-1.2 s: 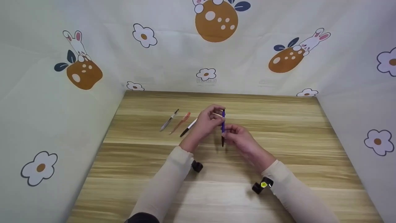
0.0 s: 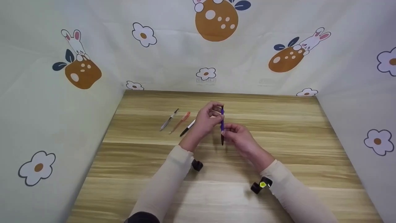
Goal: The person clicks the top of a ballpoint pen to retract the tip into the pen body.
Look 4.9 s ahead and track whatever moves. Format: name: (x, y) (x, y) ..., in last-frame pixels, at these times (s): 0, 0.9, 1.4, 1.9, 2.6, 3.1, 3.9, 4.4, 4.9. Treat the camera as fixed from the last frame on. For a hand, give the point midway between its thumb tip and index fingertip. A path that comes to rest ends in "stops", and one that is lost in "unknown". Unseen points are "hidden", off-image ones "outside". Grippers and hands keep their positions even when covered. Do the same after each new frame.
left hand: (221, 113) (221, 115) (215, 117) (210, 119) (206, 119) stops
right hand: (219, 133) (219, 134) (220, 134) (221, 134) (226, 130) stops

